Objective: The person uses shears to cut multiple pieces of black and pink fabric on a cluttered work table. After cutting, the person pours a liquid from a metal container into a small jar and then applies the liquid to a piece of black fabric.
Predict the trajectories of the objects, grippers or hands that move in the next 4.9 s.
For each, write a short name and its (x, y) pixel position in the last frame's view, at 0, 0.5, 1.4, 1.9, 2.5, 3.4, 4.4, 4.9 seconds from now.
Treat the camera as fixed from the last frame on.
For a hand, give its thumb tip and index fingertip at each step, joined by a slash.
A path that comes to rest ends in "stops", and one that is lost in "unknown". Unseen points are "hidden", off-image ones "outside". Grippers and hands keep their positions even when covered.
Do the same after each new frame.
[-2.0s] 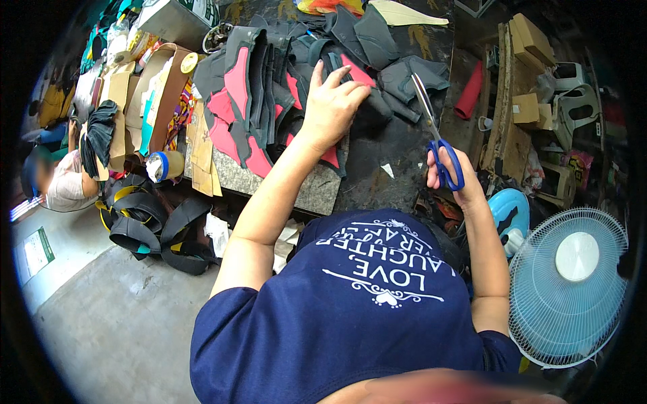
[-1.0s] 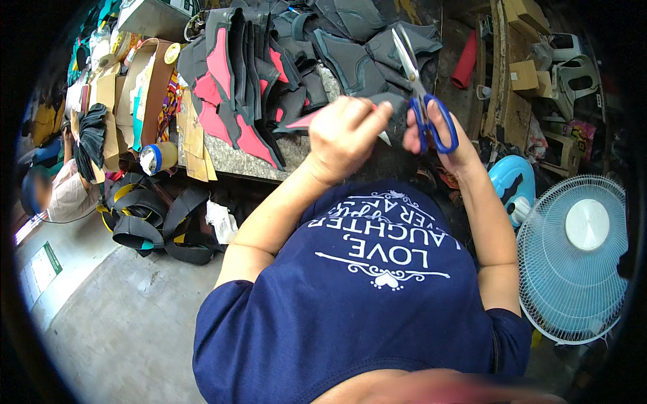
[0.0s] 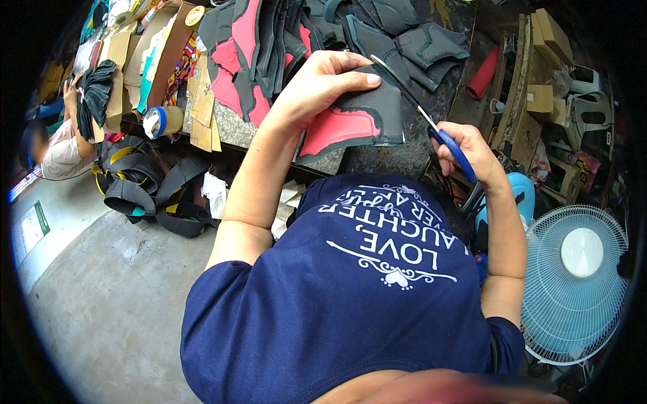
blue-handled shears: (429, 121) (426, 130) (445, 105) (438, 112) (432, 91) (439, 57) (441, 99) (439, 109)
black and pink fabric piece: (356, 116) (355, 118) (256, 24) (245, 26) (233, 36) stops
black fabric piece: (374, 45) (374, 45) (374, 45) (374, 45) (376, 39) (378, 37) (381, 87) (377, 96)
left hand: (376, 80)/(381, 76) (373, 84)/(378, 79) (290, 9)/outside (279, 34)/(217, 13) (389, 91)/(394, 55) (393, 81)/(392, 58) (405, 63)/(402, 57) unknown
right hand: (435, 149)/(440, 153) (425, 158)/(436, 161) (440, 122)/(439, 135) (440, 114)/(443, 140) (442, 94)/(434, 120) (419, 76)/(432, 79) (439, 124)/(437, 127) (438, 134)/(443, 143)

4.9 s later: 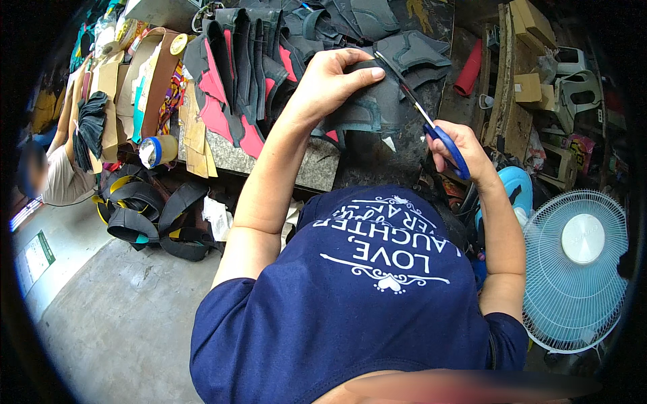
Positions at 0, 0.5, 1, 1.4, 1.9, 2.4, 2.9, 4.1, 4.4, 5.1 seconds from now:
blue-handled shears: (425, 116) (421, 124) (406, 128) (431, 92) (408, 56) (428, 18) (428, 72) (407, 75) (408, 113) (410, 117)
black fabric piece: (363, 112) (362, 121) (345, 136) (246, 48) (244, 51) (239, 75) stops
black fabric piece: (414, 53) (414, 53) (414, 53) (414, 53) (414, 53) (411, 59) (362, 97) (378, 133) (347, 126) (343, 126)
right hand: (425, 141)/(432, 150) (421, 150)/(437, 152) (406, 148)/(423, 151) (424, 111)/(428, 121) (408, 78)/(425, 59) (425, 39)/(437, 30) (430, 92)/(440, 89) (394, 124)/(392, 98) (418, 138)/(416, 144) (418, 147)/(430, 150)

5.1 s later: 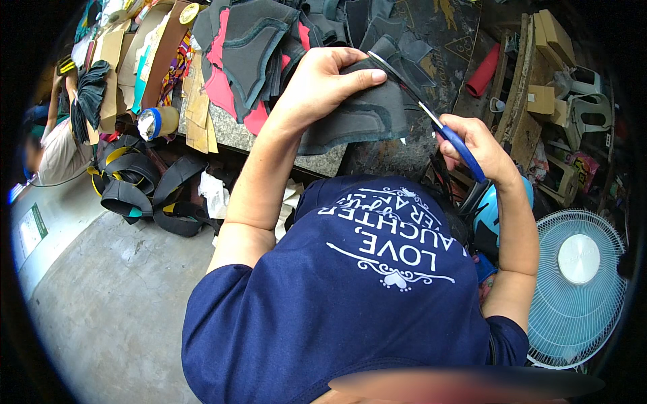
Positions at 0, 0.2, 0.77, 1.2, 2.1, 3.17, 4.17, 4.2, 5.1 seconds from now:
blue-handled shears: (429, 113) (427, 116) (423, 114) (441, 98) (422, 44) (437, 70) (426, 80) (420, 81) (427, 113)
black fabric piece: (359, 113) (359, 114) (357, 117) (252, 27) (258, 46) (243, 21) hidden hidden hidden
black fabric piece: hidden hidden hidden (392, 76) (392, 76) (387, 103) (375, 129) (376, 127) (355, 117)
left hand: (382, 77)/(377, 72) (384, 77)/(380, 73) (379, 81)/(374, 77) (258, 4)/outside (299, 68)/(226, 45) (379, 73)/(386, 68) (386, 105)/(379, 84) (391, 106)/(380, 81) (371, 78)/(375, 74)
right hand: (433, 145)/(444, 148) (429, 147)/(439, 153) (425, 140)/(440, 143) (435, 116)/(437, 126) (406, 73)/(418, 65) (415, 107)/(421, 94) (410, 103)/(417, 89) (405, 106)/(413, 88) (429, 142)/(440, 145)

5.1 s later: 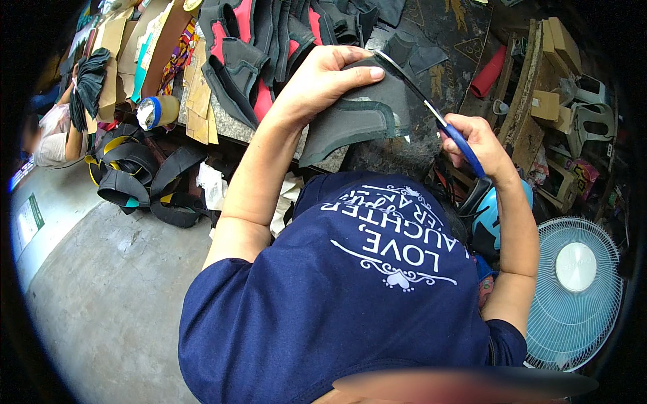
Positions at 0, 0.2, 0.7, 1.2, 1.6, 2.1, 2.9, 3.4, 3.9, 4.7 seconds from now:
blue-handled shears: (435, 113) (434, 116) (434, 91) (421, 67) (409, 56) (481, 45) (472, 75) (437, 125) (437, 126) (466, 87)
black fabric piece: (362, 113) (361, 114) (300, 46) (236, 25) (227, 45) stops
black fabric piece: hidden hidden (388, 60) (388, 60) (387, 61) (395, 81) (408, 129) (363, 124) (363, 125) (388, 115)
left hand: (382, 74)/(385, 71) (384, 78)/(386, 75) (267, 14)/(266, 2) (254, 19)/(204, 14) (237, 59)/(180, 55) (396, 63)/(391, 49) (422, 112)/(411, 81) (393, 91)/(390, 86) (394, 93)/(396, 86) (391, 70)/(391, 69)
right hand: (435, 143)/(445, 146) (435, 144)/(445, 146) (428, 110)/(436, 119) (402, 76)/(422, 68) (401, 68)/(408, 48) (439, 81)/(448, 69) (439, 114)/(440, 96) (442, 158)/(446, 156) (442, 160)/(449, 160) (446, 112)/(439, 106)

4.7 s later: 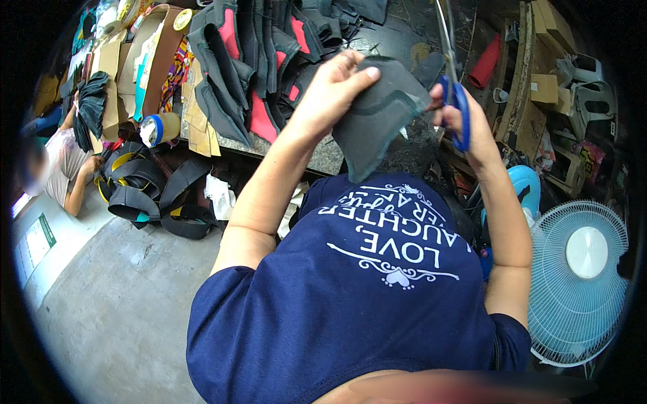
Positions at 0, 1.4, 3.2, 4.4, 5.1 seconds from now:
blue-handled shears: (451, 76) (420, 101) (421, 2) stops
black fabric piece: (379, 113) (317, 97) (221, 100) stops
left hand: (376, 68)/(377, 67) (313, 77)/(313, 60) (223, 87)/(204, 79) (223, 94)/(204, 83) unknown
right hand: (436, 104)/(429, 99) (441, 104)/(417, 137) (378, 17)/outside outside outside

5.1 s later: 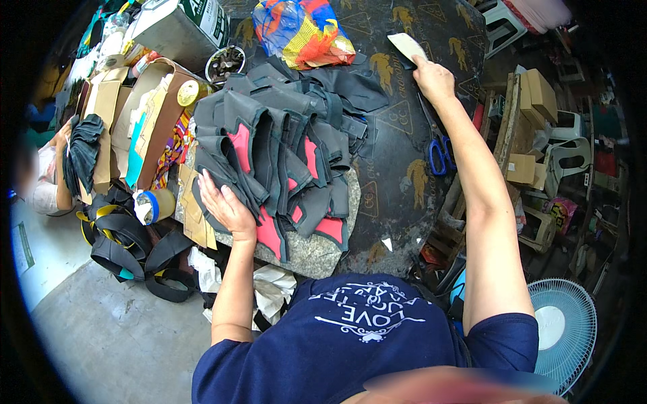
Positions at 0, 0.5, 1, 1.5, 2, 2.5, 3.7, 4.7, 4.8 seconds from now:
cream cardboard pattern: (411, 50) (382, 66) (362, 1) outside (306, 16) (304, 28) hidden hidden hidden
right hand: (416, 73)/(413, 59) (389, 70)/(387, 60) (381, 3)/outside outside (322, 24)/(326, 16) (311, 45)/(314, 39) (400, 146)/(397, 126) (389, 185)/(384, 182) (399, 152)/(396, 138)

